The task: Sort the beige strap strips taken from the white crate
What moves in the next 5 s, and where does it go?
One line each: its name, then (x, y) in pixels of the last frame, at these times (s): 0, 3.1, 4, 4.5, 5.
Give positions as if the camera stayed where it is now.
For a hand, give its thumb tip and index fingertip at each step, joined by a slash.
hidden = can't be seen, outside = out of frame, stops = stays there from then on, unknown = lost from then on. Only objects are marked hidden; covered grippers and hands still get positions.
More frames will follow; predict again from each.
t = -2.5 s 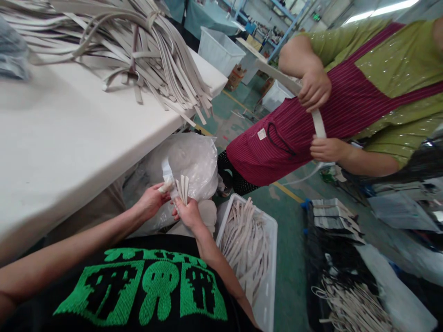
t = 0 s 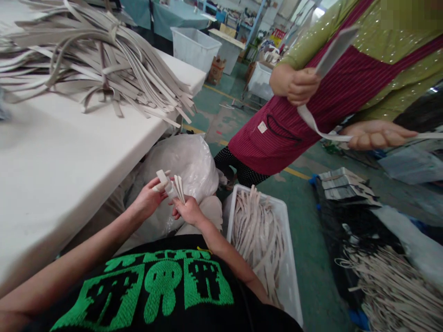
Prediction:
bunch of beige straps: (178, 188) hidden (199, 216) (201, 201) (173, 173)
left hand: (170, 181)/(171, 178) (219, 188)/(218, 184) unknown

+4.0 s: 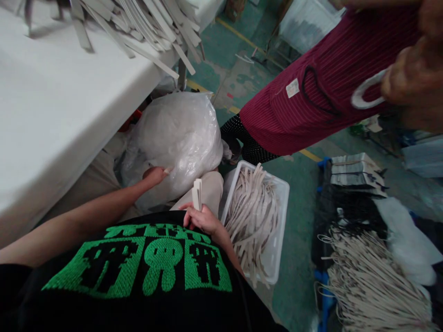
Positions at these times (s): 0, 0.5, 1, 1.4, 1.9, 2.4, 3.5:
bunch of beige straps: (197, 195) (200, 177) (167, 144) (168, 102) (162, 91) (165, 85) (170, 169)
clear plastic sleeve: hidden (166, 162) (157, 164) (156, 152) (157, 160) (159, 155) (149, 167)
right hand: (187, 206)/(179, 209) (187, 185)/(184, 189) (149, 159)/(158, 163) (150, 126)/(155, 127) (144, 107)/(151, 114) (150, 99)/(155, 106) (155, 182)/(157, 192)

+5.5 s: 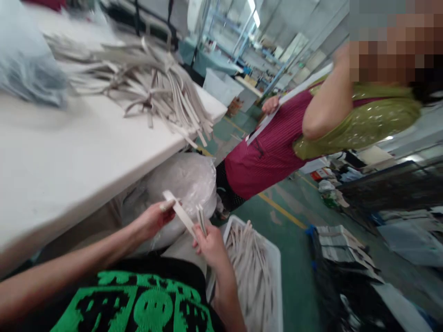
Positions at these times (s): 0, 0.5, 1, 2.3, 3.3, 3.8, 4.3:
bunch of beige straps: (201, 219) (196, 214) (192, 208) (227, 253) (212, 216) (268, 271) (290, 280)
clear plastic sleeve: (177, 208) (179, 204) (181, 199) (172, 244) (192, 231) (216, 265) (243, 302)

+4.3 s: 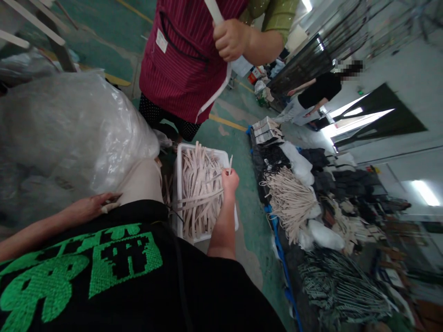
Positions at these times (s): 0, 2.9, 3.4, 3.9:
bunch of beige straps: (229, 166) hidden hidden (184, 164)
left hand: (114, 206)/(121, 198) (112, 200)/(107, 202) (71, 176)/(62, 173) unknown

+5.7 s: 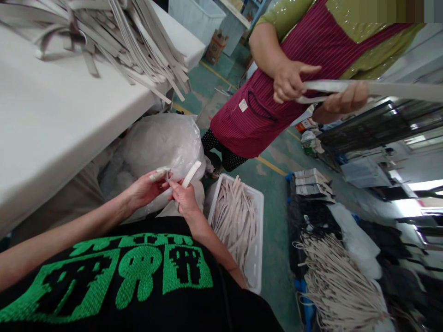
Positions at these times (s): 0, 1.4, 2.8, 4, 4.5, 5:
bunch of beige straps: (191, 174) (175, 156) (174, 186) (181, 179) (193, 182) (186, 181)
clear plastic sleeve: (168, 177) (163, 180) (144, 169) (138, 161) (142, 166) (148, 166)
left hand: (167, 171)/(168, 172) (164, 195)/(162, 200) (152, 171)/(151, 172) (160, 175)/(159, 176) (162, 178)/(157, 183) (167, 179)/(164, 178)
right hand: (168, 179)/(168, 182) (164, 169)/(167, 176) (167, 190)/(163, 198) (175, 184)/(170, 175) (181, 185)/(174, 175) (188, 188)/(179, 176)

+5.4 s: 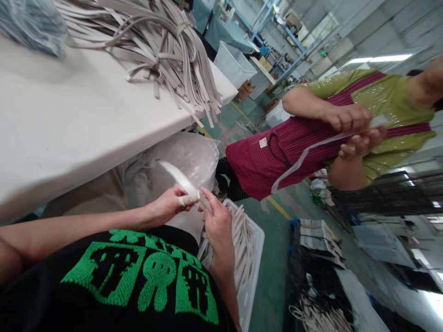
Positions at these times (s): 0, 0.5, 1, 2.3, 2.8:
bunch of beige straps: (206, 201) (220, 208) (223, 212) (203, 191) (261, 256)
clear plastic sleeve: (179, 176) (184, 184) (184, 182) (202, 211) (191, 211)
left hand: (199, 198)/(195, 196) (198, 199)/(194, 197) (198, 195)/(193, 194) (190, 199)/(190, 214) (168, 161)/(174, 157)
right hand: (210, 206)/(203, 191) (213, 207)/(207, 194) (214, 207)/(209, 195) (190, 190)/(183, 190) (240, 255)/(229, 257)

